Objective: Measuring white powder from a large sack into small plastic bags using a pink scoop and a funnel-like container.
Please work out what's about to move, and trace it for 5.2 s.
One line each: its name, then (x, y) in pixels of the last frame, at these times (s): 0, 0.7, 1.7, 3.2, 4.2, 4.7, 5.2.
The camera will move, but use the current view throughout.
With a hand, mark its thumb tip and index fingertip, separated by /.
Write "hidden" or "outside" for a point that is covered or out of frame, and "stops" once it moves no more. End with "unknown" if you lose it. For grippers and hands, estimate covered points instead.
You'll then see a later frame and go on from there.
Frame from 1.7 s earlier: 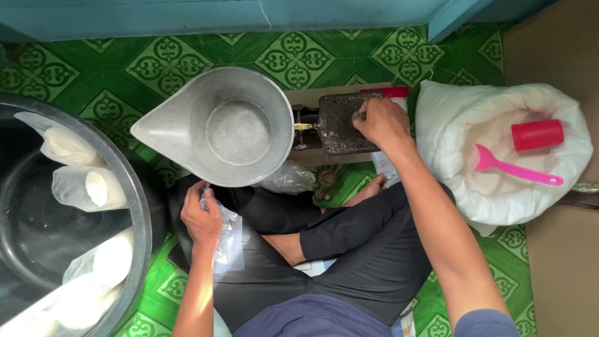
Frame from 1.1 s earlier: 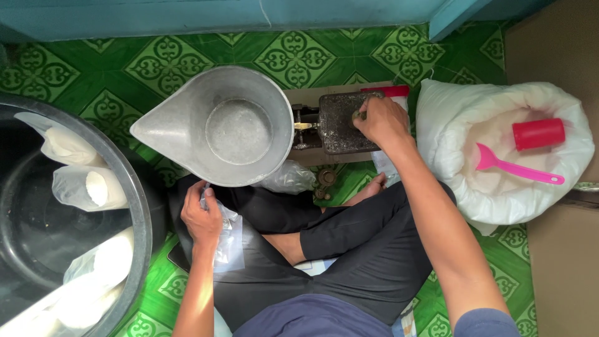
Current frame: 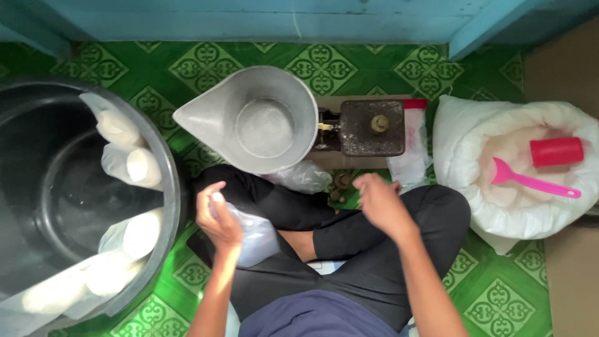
small clear plastic bag: (251, 236) (290, 239) (268, 219) (465, 171) (480, 157) (481, 150) (493, 145)
red plastic cup: (556, 152) (556, 152) (556, 152) (556, 152) (556, 152) (541, 149) (546, 151)
left hand: (214, 192)/(226, 183) (267, 212)/(249, 196) (207, 219)/(218, 217) (439, 191)/(455, 194) (467, 167)/(475, 154) (473, 162)/(475, 144) (487, 161)/(490, 140)
right hand: (364, 189)/(356, 185) (311, 203)/(308, 217) (300, 193)/(300, 202) (484, 200)/(477, 197) (588, 165)/outside (516, 160)/(551, 136) (516, 154)/(551, 139)

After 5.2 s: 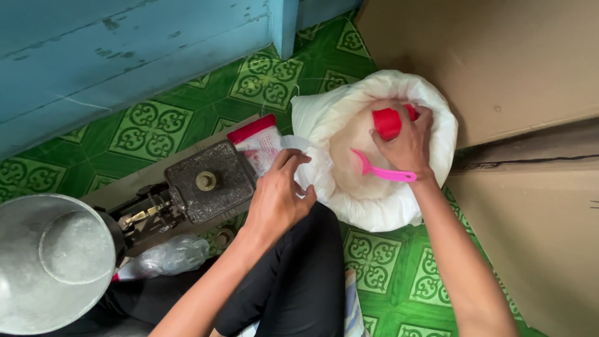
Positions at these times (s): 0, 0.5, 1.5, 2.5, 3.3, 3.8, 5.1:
small clear plastic bag: (311, 167) (335, 159) (339, 153) (344, 146) stops
red plastic cup: (392, 121) (390, 126) (381, 127) (367, 133) stops
left hand: (311, 189)/(309, 161) (333, 168)/(331, 142) (329, 151)/(331, 131) (333, 154)/(337, 118) (341, 155)/(345, 119) stops
right hand: (371, 134)/(391, 106) (376, 129)/(390, 108) (387, 119)/(388, 104) (358, 131)/(371, 119) (351, 132)/(379, 120) (352, 135)/(380, 121) (345, 127)/(386, 118)

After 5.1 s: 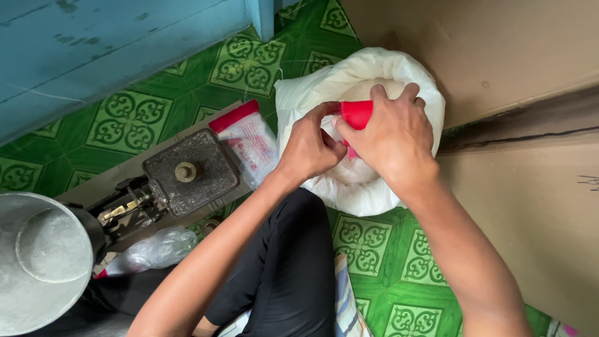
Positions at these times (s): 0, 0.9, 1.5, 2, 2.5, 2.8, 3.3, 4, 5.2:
small clear plastic bag: (333, 131) (340, 134) (338, 135) (334, 145) (319, 145) (318, 142) (328, 145) (326, 139) (330, 134)
red plastic cup: (358, 117) (390, 108) (367, 124) (367, 124) (367, 124) (367, 124) (367, 124) (373, 107) (380, 123)
left hand: (334, 145)/(338, 109) (335, 145)/(338, 109) (330, 149)/(340, 125) (323, 149)/(329, 137) (298, 143)/(299, 135) (296, 147)/(307, 129) (312, 156)/(322, 130) (320, 152)/(326, 123) (331, 154)/(329, 112)
right hand: (333, 115)/(376, 104) (387, 107)/(395, 91) (375, 115)/(376, 111) (348, 137)/(347, 128) (340, 145)/(333, 135) (339, 139)/(335, 131) (366, 129)/(359, 118) (359, 120)/(377, 89) (379, 120)/(393, 108)

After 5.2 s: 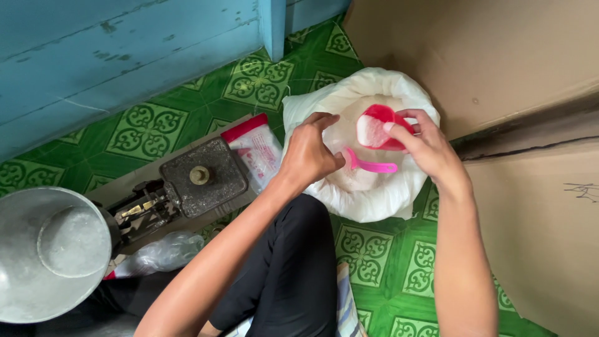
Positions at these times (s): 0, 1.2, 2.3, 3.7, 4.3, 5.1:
small clear plastic bag: (337, 139) (336, 142) (335, 136) (327, 118) (303, 133) outside
red plastic cup: (384, 128) (363, 128) (380, 123) hidden hidden (324, 172)
left hand: (337, 157)/(336, 119) (342, 157)/(340, 119) (335, 151)/(336, 114) (315, 121)/(324, 115) (269, 138)/(289, 122) outside
right hand: (383, 125)/(395, 116) (339, 133)/(382, 119) (376, 116)/(399, 117) (339, 115)/(346, 137) (323, 130)/(340, 152) (39, 270)/(79, 285)

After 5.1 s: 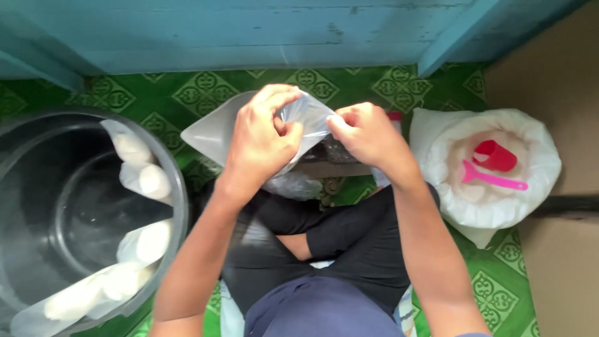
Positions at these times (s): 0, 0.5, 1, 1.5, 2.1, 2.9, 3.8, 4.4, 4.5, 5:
small clear plastic bag: (307, 120) (290, 132) (303, 132) (290, 133) (299, 128) (290, 135) (290, 140) stops
left hand: (289, 127)/(302, 99) (275, 143)/(279, 116) (288, 141)/(295, 119) (286, 133)/(272, 112) (288, 136)/(290, 118) (288, 117)/(282, 106) (286, 113)/(283, 111) (285, 118)/(286, 114) (286, 116)/(286, 109) (289, 110)/(292, 111)
right hand: (333, 122)/(341, 144) (307, 127)/(310, 142) (324, 131)/(328, 144) (307, 128)/(309, 110) (308, 117)/(309, 114) (310, 117)/(303, 110) (292, 153)/(297, 149) (296, 148)/(298, 146) (297, 150)/(299, 147) (308, 145)/(306, 146)

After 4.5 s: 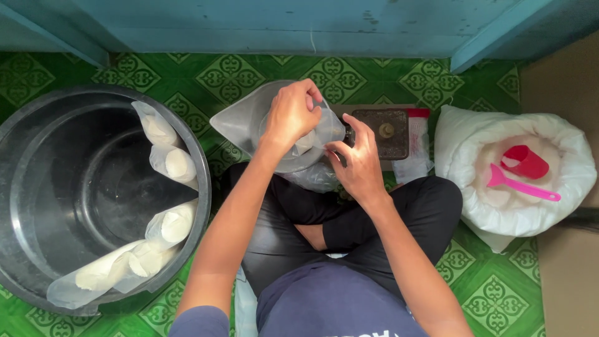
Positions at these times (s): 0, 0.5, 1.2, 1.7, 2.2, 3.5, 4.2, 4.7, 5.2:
small clear plastic bag: (318, 133) (319, 135) (320, 128) (308, 123) stops
pink plastic scoop: (520, 187) (520, 187) (520, 187) (520, 187) (496, 170) (484, 179) (495, 186) (492, 187) (487, 188)
left hand: (315, 113)/(316, 106) (316, 105)/(319, 106) (319, 119)/(316, 107) (341, 167)/(352, 157) (271, 237)/(275, 230) (269, 236)/(274, 231) (274, 233)/(279, 229) stops
right hand: (325, 149)/(328, 146) (336, 144)/(334, 144) (334, 135)/(350, 145) (418, 140)/(420, 129) (492, 176)/(505, 169) (474, 197)/(478, 197) (489, 207)/(491, 203) (489, 209)/(488, 205) (489, 206)/(478, 205)

